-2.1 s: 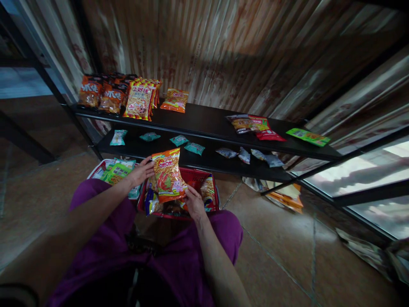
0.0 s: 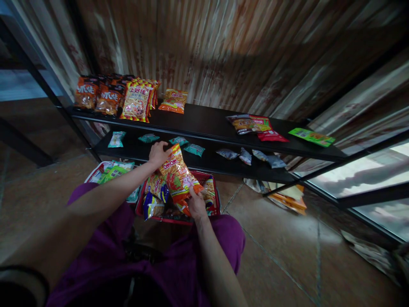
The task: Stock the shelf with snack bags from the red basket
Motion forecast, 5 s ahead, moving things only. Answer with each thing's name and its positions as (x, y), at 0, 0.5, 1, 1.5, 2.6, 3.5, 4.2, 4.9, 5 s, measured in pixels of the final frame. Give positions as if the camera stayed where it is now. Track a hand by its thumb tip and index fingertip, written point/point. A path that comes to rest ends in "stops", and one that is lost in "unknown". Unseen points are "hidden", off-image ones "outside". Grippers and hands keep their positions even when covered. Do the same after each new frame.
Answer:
orange Mimi snack bag: (178, 174) (183, 172) (180, 172) (175, 171) (170, 189) (179, 183) (176, 180) (169, 168) (168, 167)
left hand: (172, 151)/(168, 147) (184, 166)/(182, 166) (179, 169)/(179, 166) (173, 163)/(174, 168) (171, 179)/(172, 182) (176, 157)/(175, 154) (179, 165)/(176, 166) (168, 149)/(167, 150) (167, 149)/(165, 149)
right hand: (190, 186)/(189, 183) (187, 189)/(189, 181) (183, 191)/(185, 181) (175, 198)/(180, 182) (188, 166)/(186, 166) (193, 164)/(187, 170) (196, 169)/(184, 174) (184, 185)/(179, 177) (184, 183)/(179, 176)

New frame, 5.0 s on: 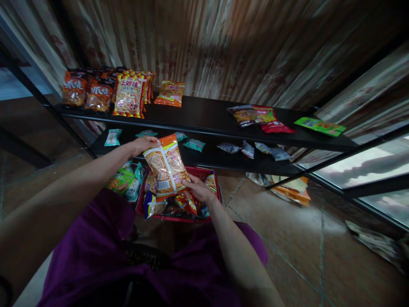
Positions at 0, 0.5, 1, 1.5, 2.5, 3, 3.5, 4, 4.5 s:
orange Mimi snack bag: (166, 165) (174, 161) (174, 166) (173, 165) (169, 166) (170, 164) (168, 166) (173, 165) (176, 164)
left hand: (164, 146)/(162, 147) (156, 141)/(158, 148) (168, 176)/(170, 172) (164, 176)/(165, 171) (162, 180)/(163, 171) (159, 185)/(163, 167) (163, 171)/(165, 168) (175, 177)/(175, 171) (180, 185)/(181, 172)
right hand: (183, 182)/(178, 175) (187, 175)/(184, 170) (183, 178)/(182, 175) (181, 185)/(180, 175) (181, 184)/(179, 173) (182, 184)/(181, 172) (182, 186)/(180, 171) (177, 183)/(179, 168) (178, 181)/(179, 167)

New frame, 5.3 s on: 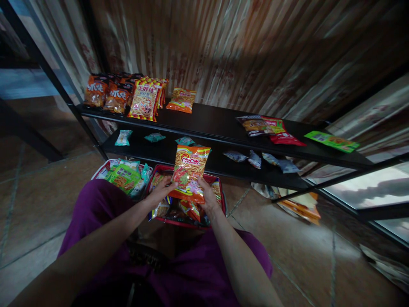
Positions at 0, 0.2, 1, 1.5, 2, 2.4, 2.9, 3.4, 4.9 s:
orange Mimi snack bag: (190, 172) (189, 173) (185, 169) (184, 169) (185, 169) (184, 169) (186, 169) (183, 171) (182, 175)
left hand: (179, 183)/(177, 179) (177, 184)/(177, 184) (178, 188)/(179, 178) (174, 194)/(179, 179) (172, 195)/(178, 180) (173, 195)/(177, 179) (174, 191)/(177, 179) (173, 175)/(173, 172) (173, 181)/(174, 175)
right hand: (196, 178)/(194, 175) (197, 177)/(192, 176) (194, 179)/(195, 173) (192, 182)/(194, 173) (194, 179)/(194, 173) (194, 179)/(192, 177) (194, 180)/(192, 177) (192, 181)/(190, 178) (187, 188)/(183, 186)

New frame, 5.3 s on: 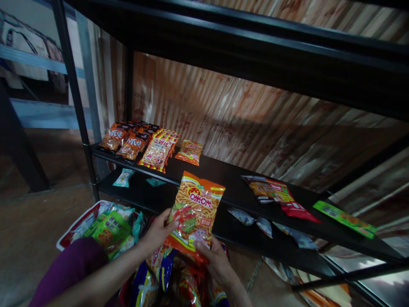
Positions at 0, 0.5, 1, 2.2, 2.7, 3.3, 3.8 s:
orange Mimi snack bag: (195, 215) (198, 166) (193, 152) (190, 153) (190, 154) stops
left hand: (180, 223)/(181, 212) (187, 175)/(183, 162) (185, 158)/(183, 148) (183, 159)/(179, 150) (184, 154)/(179, 149) (183, 152)/(181, 152) (185, 153)/(183, 153)
right hand: (197, 244)/(195, 230) (200, 182)/(201, 178) (194, 162)/(197, 159) (194, 159)/(199, 159) (196, 158)/(199, 158) (198, 153)/(198, 154) (199, 155)/(199, 156)

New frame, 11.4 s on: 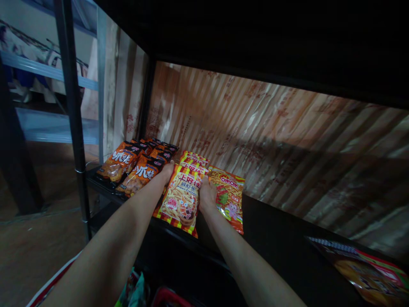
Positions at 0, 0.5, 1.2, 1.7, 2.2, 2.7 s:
stack of red-and-yellow striped snack bags: (183, 194) (184, 190) (185, 190) (186, 189) stops
right hand: (206, 177)/(199, 180) (209, 174)/(203, 173) (200, 176)/(200, 173) (198, 178)/(199, 176) (188, 190)/(203, 181) (187, 192)/(206, 185)

